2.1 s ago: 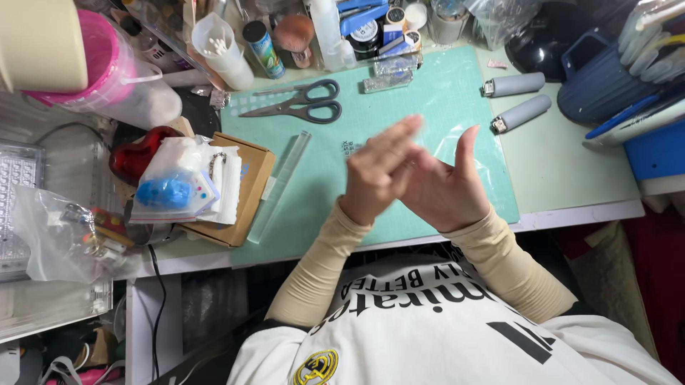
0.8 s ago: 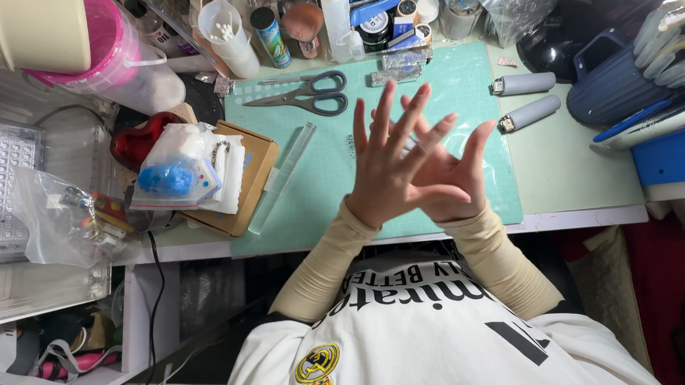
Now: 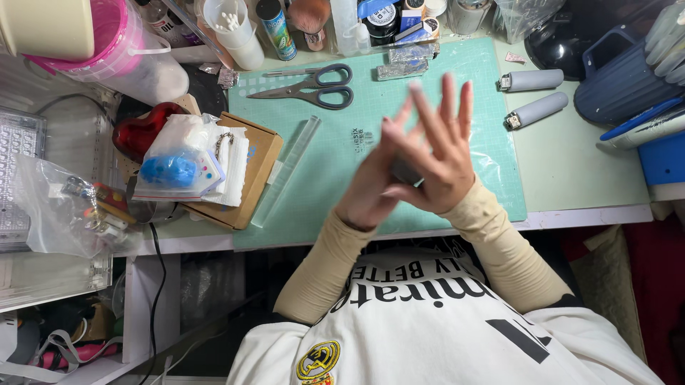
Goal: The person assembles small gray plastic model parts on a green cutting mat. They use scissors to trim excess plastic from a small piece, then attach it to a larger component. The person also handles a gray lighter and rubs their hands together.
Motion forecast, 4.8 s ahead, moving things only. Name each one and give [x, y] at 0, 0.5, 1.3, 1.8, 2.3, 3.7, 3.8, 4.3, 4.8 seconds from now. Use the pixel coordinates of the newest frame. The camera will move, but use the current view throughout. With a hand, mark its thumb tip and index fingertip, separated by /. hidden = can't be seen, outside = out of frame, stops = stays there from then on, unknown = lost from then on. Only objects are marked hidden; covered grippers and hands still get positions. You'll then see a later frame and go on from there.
gray putty ball: [407, 169] [459, 159] [361, 162] [461, 138] [414, 108] [411, 151] [411, 154] [385, 139] [478, 161]
left hand: [379, 125]/[413, 103] [410, 176]/[399, 121] [332, 113]/[364, 164] [356, 124]/[450, 133] [444, 119]/[434, 57] [468, 195]/[469, 116] [453, 169]/[454, 126] [376, 94]/[368, 58] [307, 134]/[351, 90]
right hand: [385, 190]/[393, 124] [523, 118]/[450, 166] [500, 130]/[471, 74] [515, 119]/[442, 121] [510, 57]/[409, 58] [534, 122]/[436, 109] [512, 133]/[401, 137] [434, 158]/[461, 81] [519, 156]/[467, 155]

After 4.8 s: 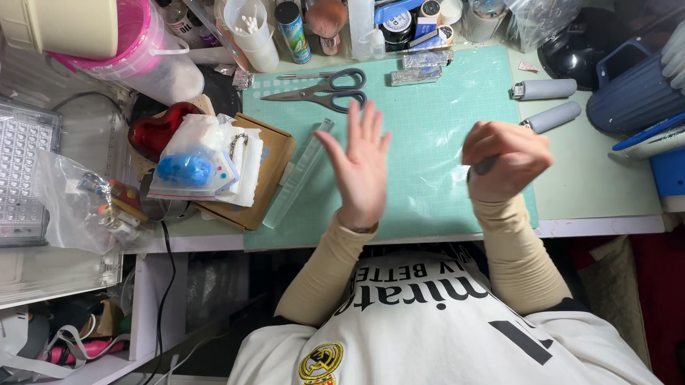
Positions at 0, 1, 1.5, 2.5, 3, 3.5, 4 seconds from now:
gray putty ball: [485, 165] [422, 156] hidden hidden hidden hidden hidden
left hand: [316, 135]/[360, 93] [336, 131]/[420, 144] [408, 158]/[367, 107] [387, 164]/[370, 127] [386, 163]/[371, 125] [348, 134]/[348, 111] [332, 137]/[341, 122]
right hand: [525, 160]/[473, 159] [389, 212]/[398, 150] [467, 127]/[456, 145] [410, 215]/[383, 154] [410, 218]/[382, 140] [379, 171]/[379, 100] [397, 174]/[386, 109]

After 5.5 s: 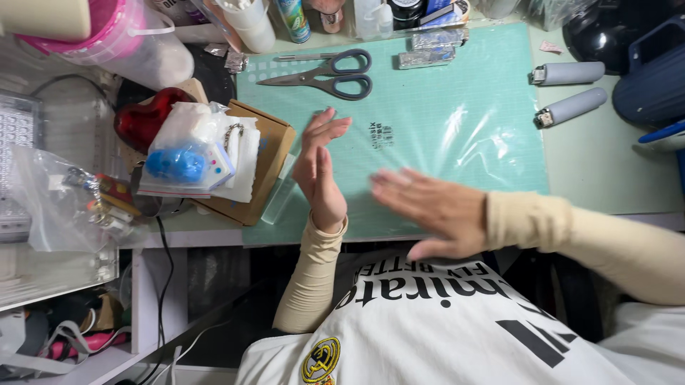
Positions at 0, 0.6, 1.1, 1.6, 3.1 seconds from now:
left hand: [321, 146]/[345, 127] [327, 147]/[350, 132] [331, 148]/[348, 127] [336, 156]/[352, 139] [351, 164]/[366, 142]
right hand: [414, 254]/[379, 186] [419, 242]/[387, 160] [387, 214]/[351, 141] [381, 229]/[340, 160] [363, 208]/[339, 166]

